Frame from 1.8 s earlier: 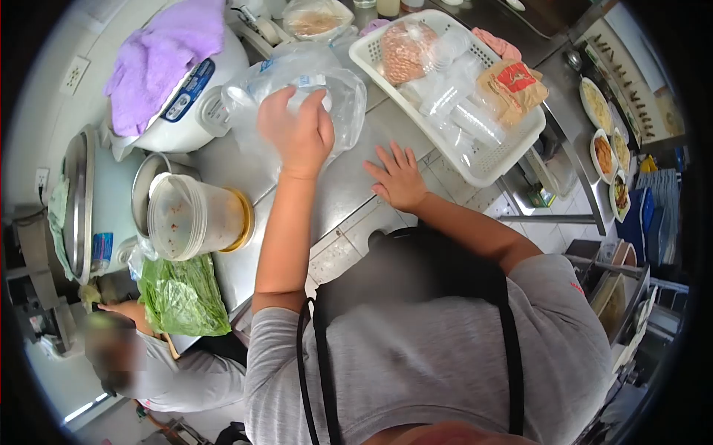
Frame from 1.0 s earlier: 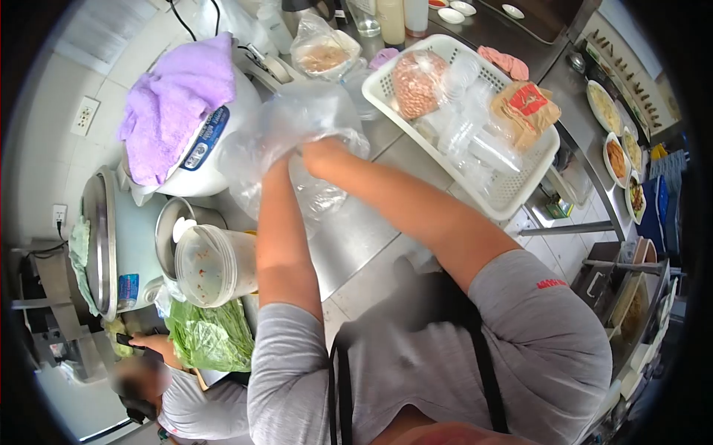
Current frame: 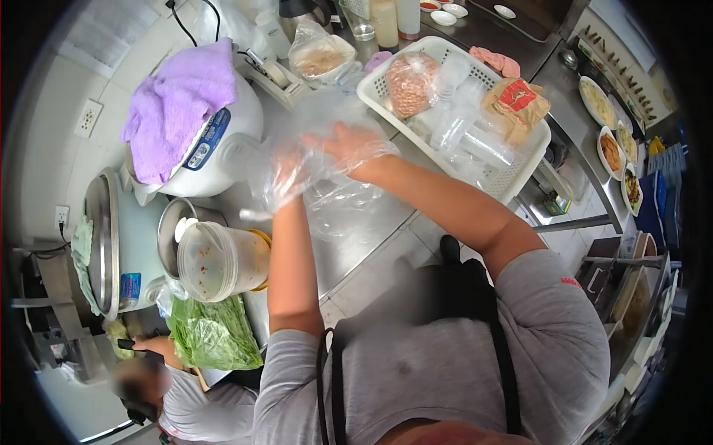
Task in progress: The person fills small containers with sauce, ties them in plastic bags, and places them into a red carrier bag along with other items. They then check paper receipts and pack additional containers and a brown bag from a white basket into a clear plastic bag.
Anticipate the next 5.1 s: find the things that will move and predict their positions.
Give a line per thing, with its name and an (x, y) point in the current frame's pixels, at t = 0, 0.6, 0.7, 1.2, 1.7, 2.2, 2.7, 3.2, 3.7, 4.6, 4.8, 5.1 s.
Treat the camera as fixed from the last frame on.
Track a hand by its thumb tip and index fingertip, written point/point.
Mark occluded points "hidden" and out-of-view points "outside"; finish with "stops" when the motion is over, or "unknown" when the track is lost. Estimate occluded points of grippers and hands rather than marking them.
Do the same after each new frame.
large clear plastic bag: (321, 158) (330, 183) (337, 183) (346, 165) (345, 167) (325, 189) (348, 167) (441, 244) (498, 221) (553, 105) (522, 100) (540, 95)
stack of clear plastic containers: (317, 139) (310, 145) (312, 113) (495, 88) (494, 121) stops
short stack of small plastic cups: hidden hidden hidden hidden hidden hidden (359, 221) (428, 87) (435, 119) hidden hidden hidden
white dish of food rolls: hidden hidden hidden hidden hidden (298, 163) (298, 163) (298, 163) (298, 163) outside outside (542, 12)
left hand: (309, 153)/(291, 144) (289, 122)/(305, 118) (296, 126)/(311, 122) (348, 136)/(342, 123) (354, 163)/(346, 144) (323, 176)/(329, 166) (336, 246)/(360, 210) (441, 109)/(417, 90) (286, 193)/(271, 205) outside outside (537, 14)/(539, 17)
right hand: (337, 152)/(315, 132) (333, 156)/(308, 130) (337, 119)/(344, 71) (499, 79)/(502, 53) (349, 180)/(341, 169) (341, 172)/(321, 152) (347, 157)/(345, 154) (466, 262)/(447, 253) (522, 224)/(513, 229) (568, 90)/(566, 90) (527, 67)/(525, 70) (525, 59)/(522, 65)

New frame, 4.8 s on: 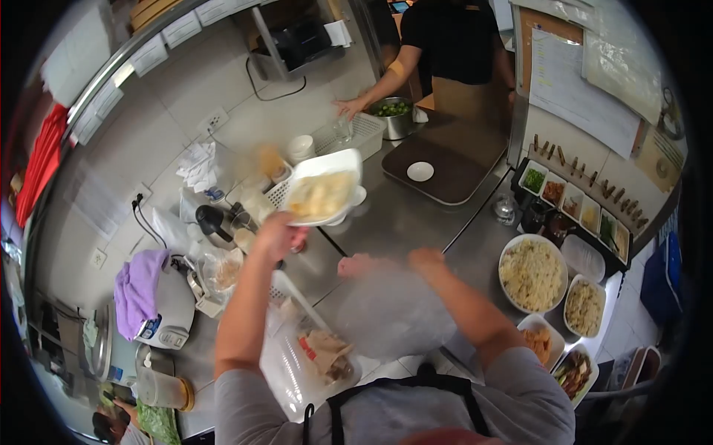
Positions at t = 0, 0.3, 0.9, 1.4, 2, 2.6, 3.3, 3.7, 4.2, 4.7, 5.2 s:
large clear plastic bag: (396, 311) (411, 307) (424, 295) (392, 281) (396, 289) (405, 279) (399, 272) (380, 292) (360, 374) outside outside
stack of clear plastic containers: (292, 373) (292, 373) (292, 373) (292, 373) (292, 373) (292, 373) (292, 373) (268, 358) (242, 382) (230, 376) hidden
white dish of food rolls: (322, 189) (452, 161) (470, 161) (468, 161) (468, 161) (468, 161) (468, 161) (468, 161) (468, 161) hidden hidden
white plastic basket with supplies: (303, 350) (303, 350) (303, 350) (303, 350) (303, 350) (303, 350) (303, 350) (266, 350) (244, 373) (236, 392) (236, 392)
paper order receipt: hidden outside outside outside (293, 56) (201, 156) hidden hidden hidden hidden hidden
left hand: (295, 215)/(303, 218) (435, 175)/(440, 176) (458, 168)/(454, 171) outside (282, 43)/(271, 42) (180, 139)/(175, 139) (174, 269)/(167, 263) (225, 377)/(227, 378) (197, 370)/(196, 367) (173, 384)/(176, 373) (313, 398)/(314, 397)
right hand: (411, 266)/(414, 265) (397, 264)/(403, 265) (399, 260)/(401, 262) (410, 265)/(404, 264) (402, 269)/(403, 268) (401, 261)/(405, 261) (357, 265)/(359, 266) (351, 242)/(351, 243) (352, 341)/(353, 336) outside outside

